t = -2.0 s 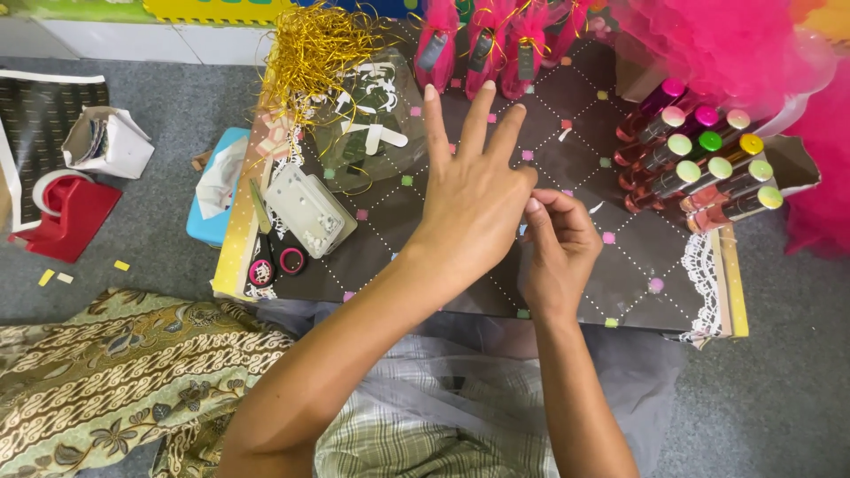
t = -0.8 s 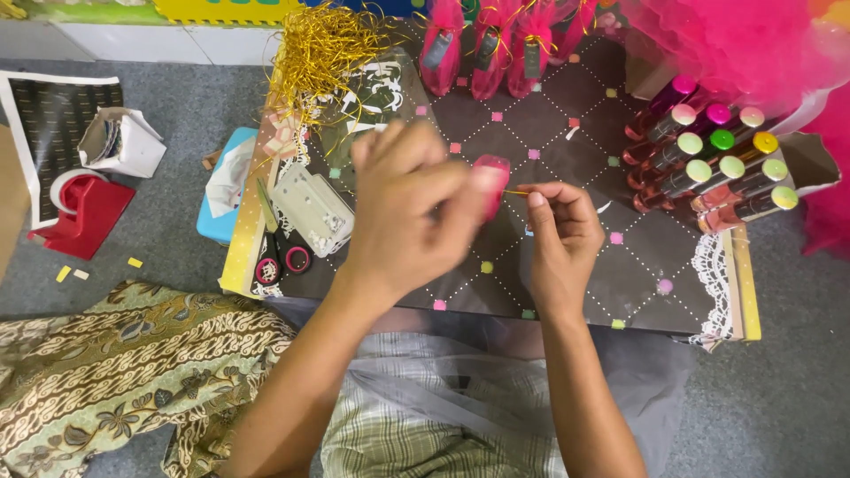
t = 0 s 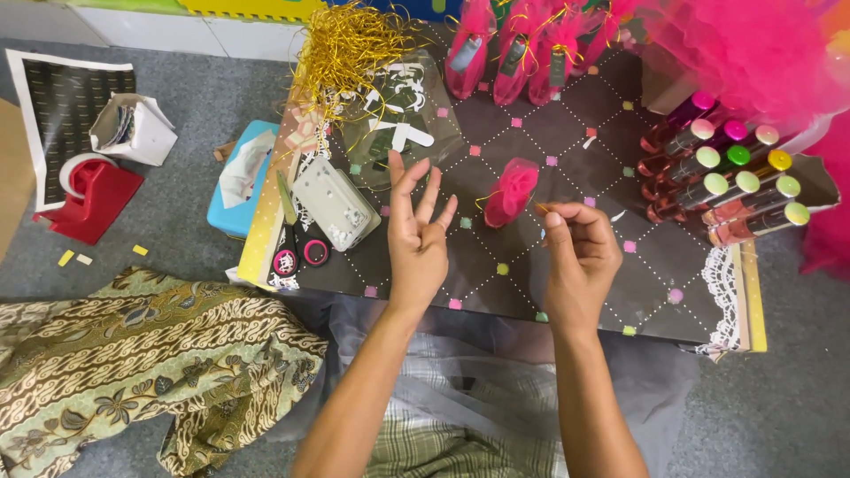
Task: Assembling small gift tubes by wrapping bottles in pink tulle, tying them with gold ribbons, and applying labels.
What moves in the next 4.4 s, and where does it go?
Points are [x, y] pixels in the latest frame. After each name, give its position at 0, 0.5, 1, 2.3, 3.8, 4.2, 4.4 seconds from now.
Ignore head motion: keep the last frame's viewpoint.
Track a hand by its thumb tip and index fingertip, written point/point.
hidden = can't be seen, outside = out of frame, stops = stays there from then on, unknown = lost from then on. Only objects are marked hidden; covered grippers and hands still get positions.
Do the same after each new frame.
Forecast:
gold ribbon: [534, 204] [533, 207] [527, 200] [518, 212] [512, 216] stops
left hand: [434, 235]/[428, 163] [449, 236]/[430, 158] [504, 216]/[500, 207] [515, 221]/[520, 226] [514, 224]/[516, 218] [509, 227]/[512, 219] [503, 228]/[510, 222]
right hand: [551, 213]/[555, 211] [554, 215]/[557, 213] [547, 211]/[549, 210] [536, 213]/[531, 210] [521, 207]/[522, 212] [521, 201]/[515, 208] [520, 199]/[514, 206]

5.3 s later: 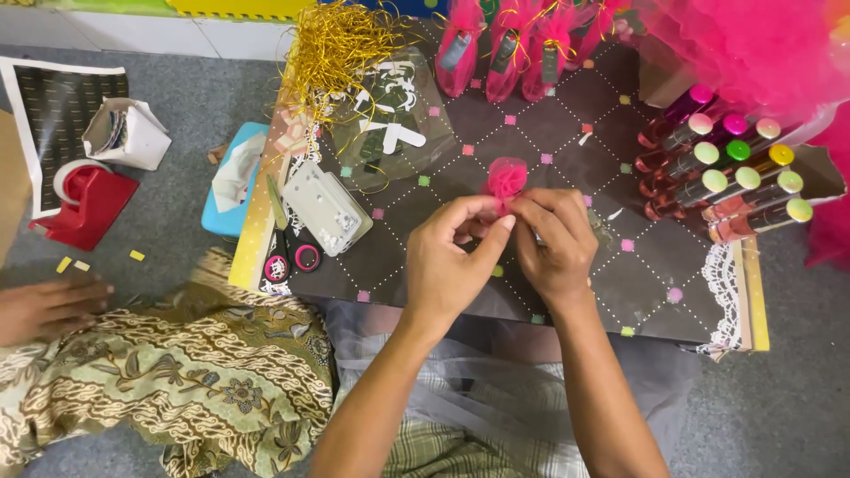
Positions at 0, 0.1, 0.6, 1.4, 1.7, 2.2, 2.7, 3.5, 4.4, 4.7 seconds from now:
gold ribbon: [506, 208] [507, 207] [509, 208] [517, 215] [516, 219] [519, 205] [519, 206] [531, 205] [535, 218] [532, 220]
left hand: [512, 224]/[501, 208] [507, 219]/[501, 209] [507, 218]/[502, 210] [505, 221]/[503, 213] [497, 221]/[498, 212] [494, 213]/[505, 201] stops
right hand: [517, 200]/[508, 202] [515, 201]/[508, 202] [514, 201]/[506, 201] [516, 203]/[510, 201] [515, 201]/[510, 200] [521, 202]/[515, 198] [512, 211]/[514, 213] [550, 204]/[549, 204] [605, 199]/[589, 194] [591, 193]/[656, 165]

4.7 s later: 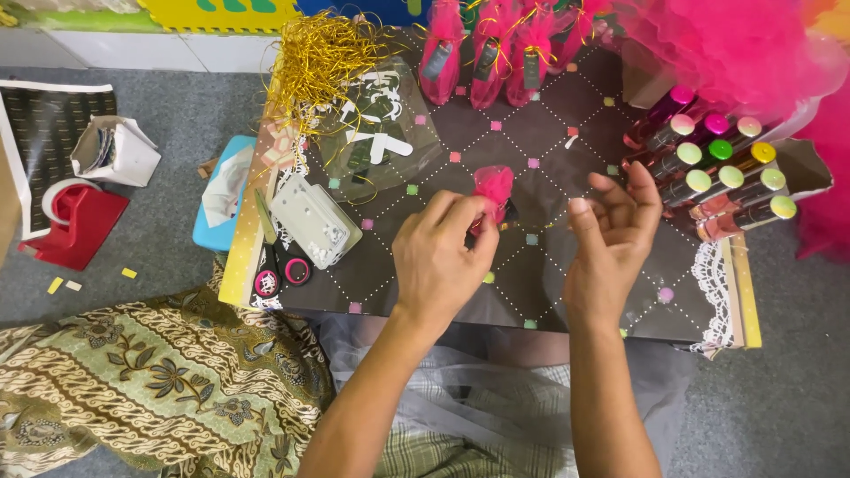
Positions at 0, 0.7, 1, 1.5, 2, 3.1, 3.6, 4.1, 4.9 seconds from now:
gold ribbon: [519, 224] [501, 209] [499, 210] [501, 211] [498, 213] [496, 208] stops
right hand: [577, 197]/[639, 167] [503, 207]/[505, 203] [508, 209]/[505, 206] [510, 212]/[512, 211] [509, 205]/[506, 206] [505, 203]/[500, 202] [502, 200]/[502, 202] [502, 201]/[505, 201] [511, 205]/[509, 203]

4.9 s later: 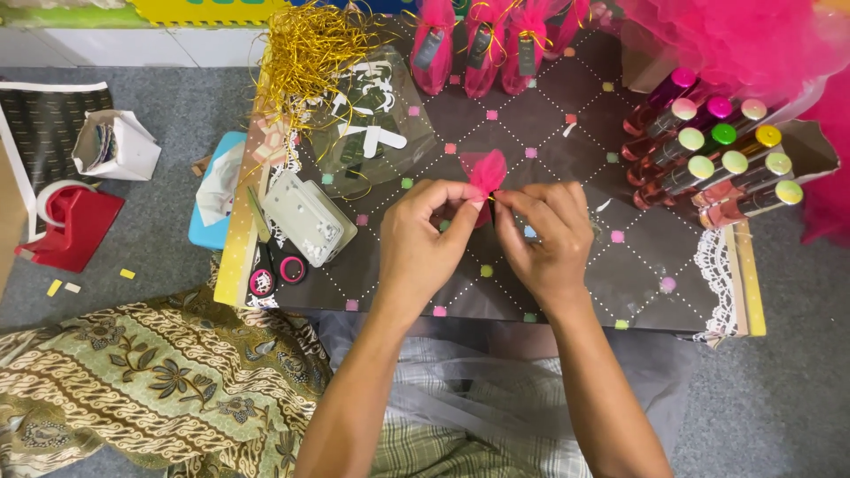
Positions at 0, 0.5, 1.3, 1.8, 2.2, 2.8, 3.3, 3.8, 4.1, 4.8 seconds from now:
bottle wrapped in pink tulle with black tag: [485, 179] [481, 191] [481, 192] [480, 193] [481, 193] [479, 194] [475, 193] [502, 183] [570, 91] [578, 30]
gold ribbon: [489, 197] [495, 202] [493, 200] [492, 202] [496, 202] [495, 202] [485, 200] [508, 190] [580, 91] [590, 33]
left hand: [476, 208]/[479, 199] [455, 198]/[461, 192] [460, 198]/[464, 194] [455, 196]/[461, 194] [456, 194]/[462, 193] [456, 199]/[458, 195] [421, 213]/[437, 193] [473, 208]/[482, 184] [503, 224]/[509, 199] [525, 253]/[531, 232]
right hand: [502, 197]/[500, 195] [519, 211]/[519, 213] [486, 227]/[502, 215] [503, 219]/[509, 219] [521, 211]/[522, 212] [524, 217]/[529, 216] [499, 229]/[499, 189] [476, 224]/[495, 208] [530, 135]/[551, 136] [552, 95]/[564, 80]

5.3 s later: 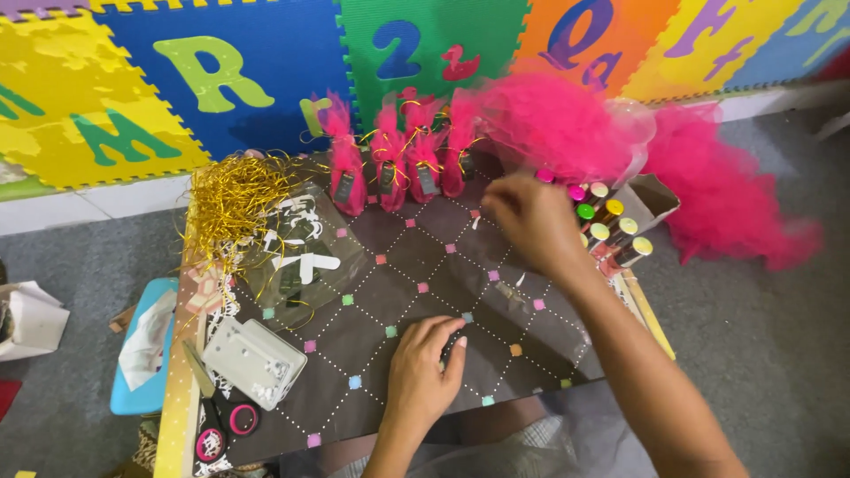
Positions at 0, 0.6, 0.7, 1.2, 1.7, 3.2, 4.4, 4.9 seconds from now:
sheet of pink tulle: hidden [600, 87] [599, 85] [673, 6] [477, 284] [427, 298] [428, 308] [422, 310]
left hand: [460, 343]/[460, 321] [461, 343]/[463, 322] [460, 343]/[463, 322] [457, 340]/[463, 319] [446, 316]/[400, 246] [450, 336]/[410, 262] [409, 325]/[400, 291] [437, 398]/[401, 328]
right hand: [495, 207]/[492, 197] [620, 59]/[677, 24] [616, 74]/[664, 38] outside [545, 220]/[540, 217] [444, 289]/[432, 259] [486, 323]/[472, 302] [425, 307]/[424, 261]

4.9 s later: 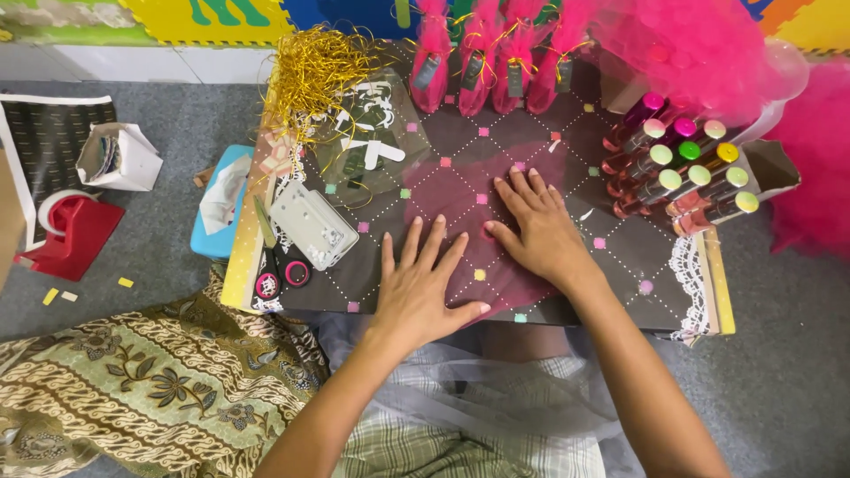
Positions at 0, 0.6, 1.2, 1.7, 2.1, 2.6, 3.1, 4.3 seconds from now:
glass bottle of pink liquid with gold cap: [715, 214] [715, 214] [722, 211] [692, 236] [594, 226] [522, 218] [525, 200] [487, 217]
left hand: [480, 310]/[461, 238] [492, 273]/[483, 231] [438, 254]/[442, 228] [434, 249]/[436, 225] [458, 193]/[460, 170] [486, 174]/[479, 165] [471, 215]/[476, 189] [490, 253]/[475, 187]
right hand: [488, 224]/[498, 180] [540, 242]/[547, 232] [713, 226]/[758, 199] [695, 242]/[744, 233] [600, 236]/[652, 202] [524, 222]/[557, 184] [527, 206]/[554, 168] [492, 227]/[502, 185]

